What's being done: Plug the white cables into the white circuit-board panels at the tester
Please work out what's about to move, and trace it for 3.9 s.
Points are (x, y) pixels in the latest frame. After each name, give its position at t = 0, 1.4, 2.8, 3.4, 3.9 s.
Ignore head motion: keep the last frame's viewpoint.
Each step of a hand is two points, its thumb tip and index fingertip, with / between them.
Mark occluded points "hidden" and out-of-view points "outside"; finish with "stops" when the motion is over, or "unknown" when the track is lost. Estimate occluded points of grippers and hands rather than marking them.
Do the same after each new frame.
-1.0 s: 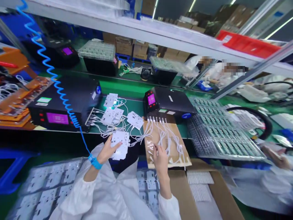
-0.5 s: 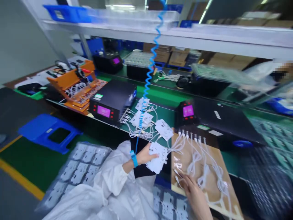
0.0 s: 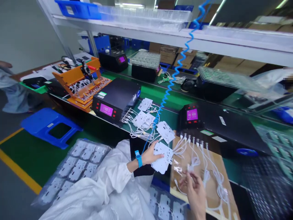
white circuit-board panel: (163, 156) (163, 156) (168, 158) (166, 161) (166, 164)
white circuit-board panel: (161, 161) (161, 161) (163, 162) (162, 166) (162, 170)
white circuit-board panel: (162, 159) (162, 158) (165, 161) (163, 164) (163, 167)
left hand: (164, 157)/(158, 139) (165, 154)/(162, 144) (171, 156)/(168, 158) (170, 162)/(167, 162) (172, 165)/(167, 165)
right hand: (185, 172)/(186, 170) (180, 172)/(176, 169) (184, 173)/(181, 170) (186, 159)/(183, 158) (173, 161)/(168, 157)

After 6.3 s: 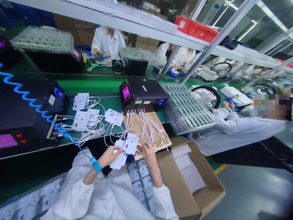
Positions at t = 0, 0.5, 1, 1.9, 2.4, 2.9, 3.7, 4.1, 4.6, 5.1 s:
white circuit-board panel: (119, 159) (118, 158) (113, 159) (126, 148) (125, 148) (126, 149) (129, 146) stops
white circuit-board panel: (120, 151) (119, 151) (115, 153) (126, 145) (127, 144) (128, 144) (131, 143) stops
left hand: (124, 149)/(123, 152) (123, 149)/(122, 151) (116, 153)/(117, 153) (127, 142)/(122, 132) (124, 139)/(121, 134) (124, 139)/(122, 139) (128, 145)/(125, 140) (125, 143)/(124, 140) (127, 140)/(125, 138) (127, 139)/(125, 138)
right hand: (142, 146)/(139, 144) (148, 160)/(141, 152) (160, 146)/(160, 144) (139, 147)/(137, 146) (139, 147)/(137, 146) (141, 145)/(139, 145) (139, 144)/(143, 147) (139, 145)/(144, 148) stops

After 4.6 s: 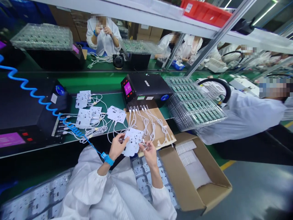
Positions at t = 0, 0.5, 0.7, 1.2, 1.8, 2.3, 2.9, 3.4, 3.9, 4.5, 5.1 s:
white circuit-board panel: (131, 144) (132, 142) (133, 143) (130, 146) (130, 144) (131, 145) (131, 146) (129, 148) (130, 149) (134, 151) (139, 146)
white circuit-board panel: (133, 141) (134, 140) (134, 141) (130, 143) (130, 142) (130, 142) (130, 143) (129, 146) (130, 146) (135, 148) (139, 142)
left hand: (129, 137)/(128, 136) (129, 137)/(128, 135) (129, 137)/(129, 136) (127, 138)/(128, 137) (129, 138)/(126, 134) (130, 139)/(128, 135) (131, 141)/(129, 135) (131, 142)/(129, 137) (132, 142)/(130, 138) (136, 146)/(134, 139) (139, 140)/(138, 136)
right hand: (141, 144)/(147, 146) (142, 143)/(147, 147) (142, 143)/(147, 146) (146, 142)/(149, 140) (141, 146)/(141, 143) (141, 146)/(140, 143) (142, 148)/(144, 143) (142, 150)/(141, 146) (142, 150)/(141, 147) (154, 145)/(154, 144) (148, 137)/(148, 138)

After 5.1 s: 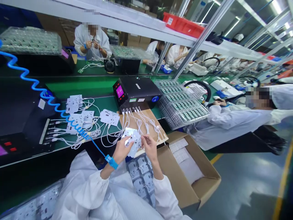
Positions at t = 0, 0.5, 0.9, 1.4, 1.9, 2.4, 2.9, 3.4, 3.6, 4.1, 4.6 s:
white circuit-board panel: (129, 136) (125, 141) stops
white circuit-board panel: (133, 147) (135, 144) (136, 142) (135, 140) (134, 141) (138, 143) (141, 145) (140, 148) (142, 151) stops
white circuit-board panel: (134, 142) (135, 137) (136, 136) (135, 135) (134, 135) (135, 137) (131, 131) (134, 131) (140, 134) (144, 135) (143, 135)
left hand: (133, 141)/(132, 137) (135, 140)/(137, 136) (136, 142)/(138, 136) (136, 140)/(138, 137) (135, 139)/(135, 137) (136, 140)/(136, 137) (138, 136)/(138, 135) (133, 132)/(135, 127) (139, 135)/(138, 125) (144, 135)/(140, 127) (143, 136)/(140, 127)
right hand: (142, 137)/(142, 137) (138, 136)/(137, 137) (138, 137)/(138, 137) (138, 139)/(136, 137) (138, 138)/(135, 137) (141, 145)/(143, 144) (141, 151)/(144, 150) (143, 151)/(145, 151) (155, 148)/(154, 143) (155, 141)/(152, 137) (156, 140)/(152, 136)

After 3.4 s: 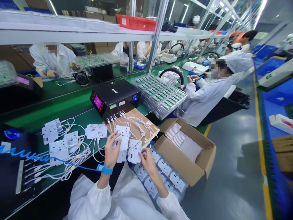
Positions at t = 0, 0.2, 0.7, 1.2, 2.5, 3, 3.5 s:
white circuit-board panel: (122, 137) (130, 138) (135, 137) (134, 137) (134, 137) (135, 138) (135, 135)
left hand: (121, 139)/(121, 134) (128, 139)/(125, 130) (134, 137)/(129, 131) (134, 138)/(129, 131) (133, 138)/(129, 131) (135, 139)/(130, 133) (134, 136)/(128, 130)
right hand: (139, 152)/(141, 151) (149, 145)/(148, 141) (147, 138)/(143, 136) (148, 137)/(143, 134) (148, 138)/(143, 134) (148, 137)/(143, 134) (162, 128)/(162, 129)

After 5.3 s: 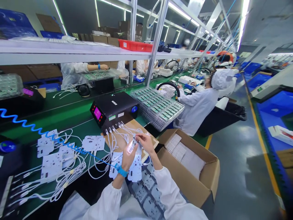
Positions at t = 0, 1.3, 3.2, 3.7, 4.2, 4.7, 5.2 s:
white circuit-board panel: hidden (138, 140) (146, 146) stops
white cable: (138, 131) (135, 130) (146, 131) (146, 131) (146, 131) (146, 131) hidden
right hand: (136, 136)/(135, 136) (138, 134)/(137, 133) (157, 149)/(161, 145) unknown

